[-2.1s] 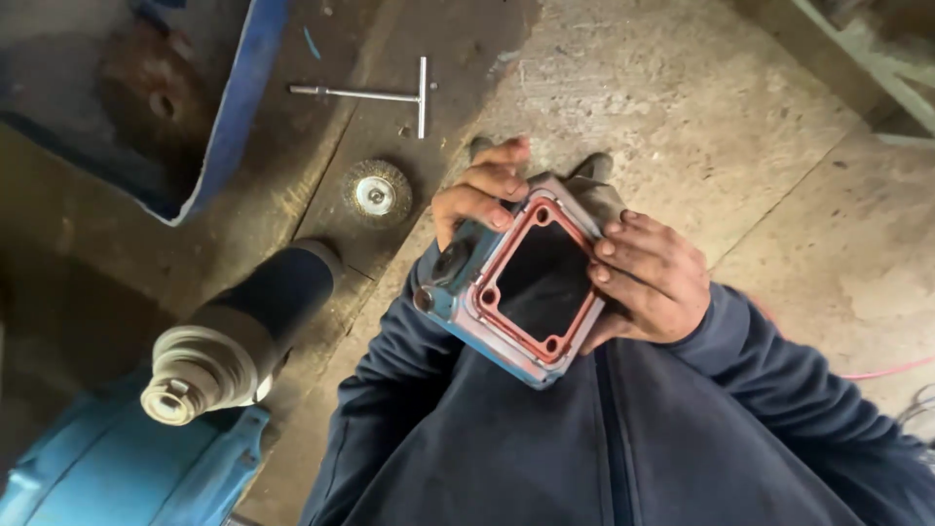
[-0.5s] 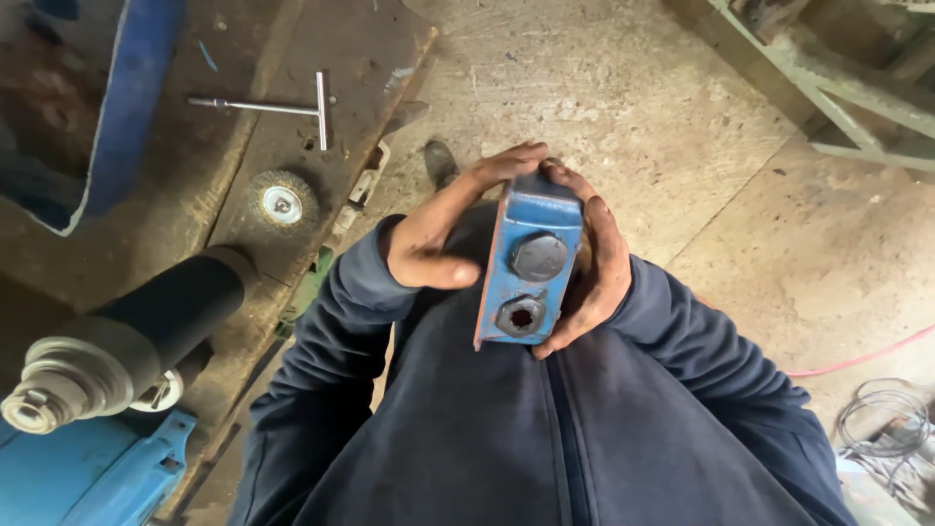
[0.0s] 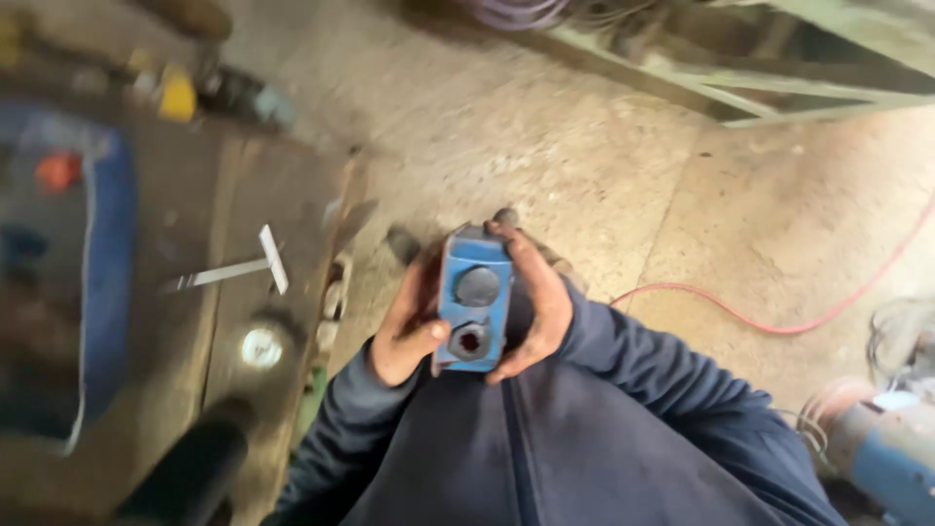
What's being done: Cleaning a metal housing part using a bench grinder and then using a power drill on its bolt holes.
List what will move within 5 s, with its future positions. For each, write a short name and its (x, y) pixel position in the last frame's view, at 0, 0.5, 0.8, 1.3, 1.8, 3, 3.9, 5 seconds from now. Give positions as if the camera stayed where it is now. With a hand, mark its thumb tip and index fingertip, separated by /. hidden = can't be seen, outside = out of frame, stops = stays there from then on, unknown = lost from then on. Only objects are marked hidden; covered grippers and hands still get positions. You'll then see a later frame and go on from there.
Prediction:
blue square metal housing with red gasket: (473, 300) (718, 61) outside outside outside stops
left hand: (446, 339)/(450, 249) (646, 113)/(650, 86) outside outside outside outside outside outside
right hand: (501, 376)/(518, 243) (663, 168)/(708, 80) (763, 1)/outside outside outside (712, 35)/(727, 35) (726, 25)/(741, 26) (724, 27)/(743, 32)

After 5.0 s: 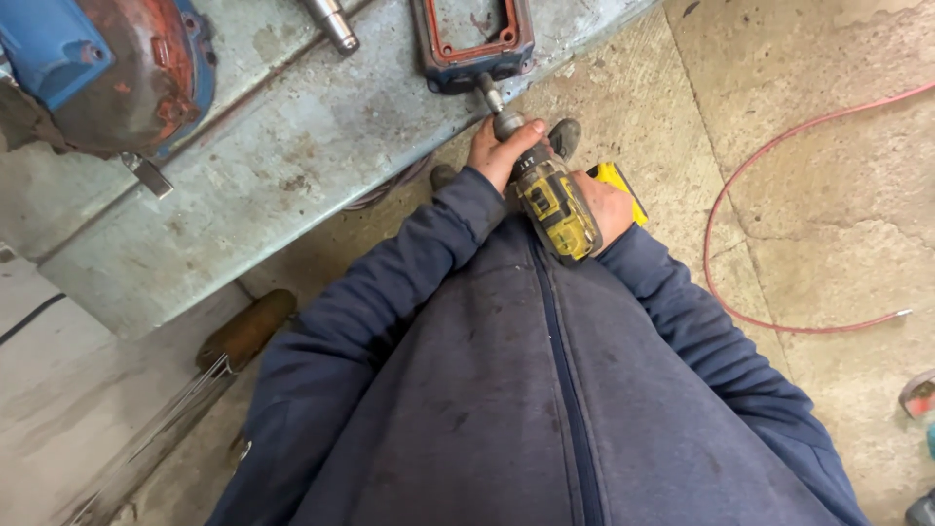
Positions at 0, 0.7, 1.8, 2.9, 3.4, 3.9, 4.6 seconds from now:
yellow and black cordless drill: (552, 200) (557, 200) (554, 196) (548, 182) (551, 183) (565, 185) (557, 184)
left hand: (539, 126)/(531, 123) (542, 124)/(531, 120) (533, 120)/(527, 120) (523, 105)/(519, 106) (529, 103)/(523, 104) (554, 103)/(542, 93) (539, 103)/(532, 98)
right hand: (549, 214)/(568, 195) (553, 211)/(571, 193) (552, 211)/(564, 188) (548, 193)/(564, 174) (550, 195)/(565, 175) (560, 197)/(577, 174) (555, 193)/(568, 172)

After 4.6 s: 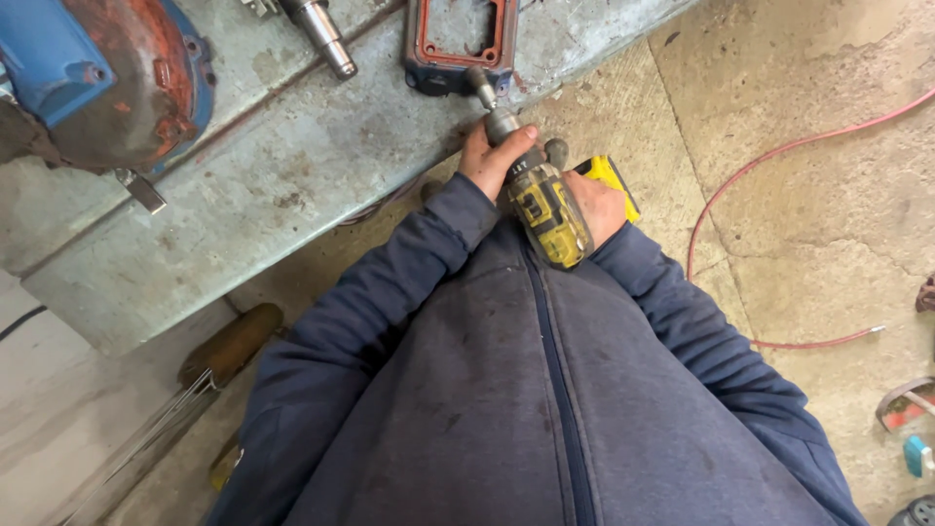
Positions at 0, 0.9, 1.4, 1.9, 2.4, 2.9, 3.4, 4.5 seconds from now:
yellow and black cordless drill: (546, 206) (548, 208) (546, 205) (546, 207) (522, 207) (507, 186) stops
left hand: (530, 131)/(523, 126) (534, 133)/(528, 130) (532, 132)/(527, 131) (532, 133)/(526, 131) (499, 134)/(489, 127) (479, 114)/(473, 106) (478, 106)/(474, 101) (474, 109)/(476, 112)
right hand: (545, 215)/(557, 195) (546, 220)/(559, 200) (542, 219)/(552, 197) (542, 219)/(552, 199) (523, 216)/(535, 198) (506, 202)/(521, 181) (507, 193)/(519, 172) (507, 192)/(515, 174)

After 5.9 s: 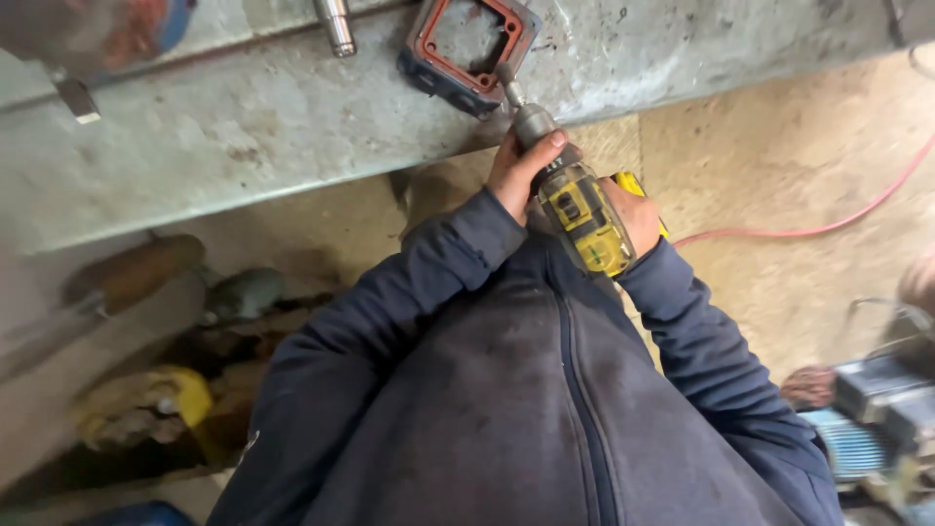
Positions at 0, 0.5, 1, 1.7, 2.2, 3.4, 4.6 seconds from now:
yellow and black cordless drill: (579, 209) (592, 181) (643, 124) (637, 131) (637, 131) (635, 146) (635, 145)
left hand: (556, 139)/(552, 132) (567, 115)/(555, 102) (585, 75)/(573, 69) (581, 79)/(575, 75) (579, 85)/(574, 77) (577, 103)/(560, 87) (576, 101)/(551, 85)
right hand: (563, 226)/(582, 205) (584, 191)/(597, 170) (651, 133)/(651, 104) (647, 138)/(646, 111) (645, 137)/(646, 107) (644, 150)/(649, 121) (647, 142)/(641, 117)

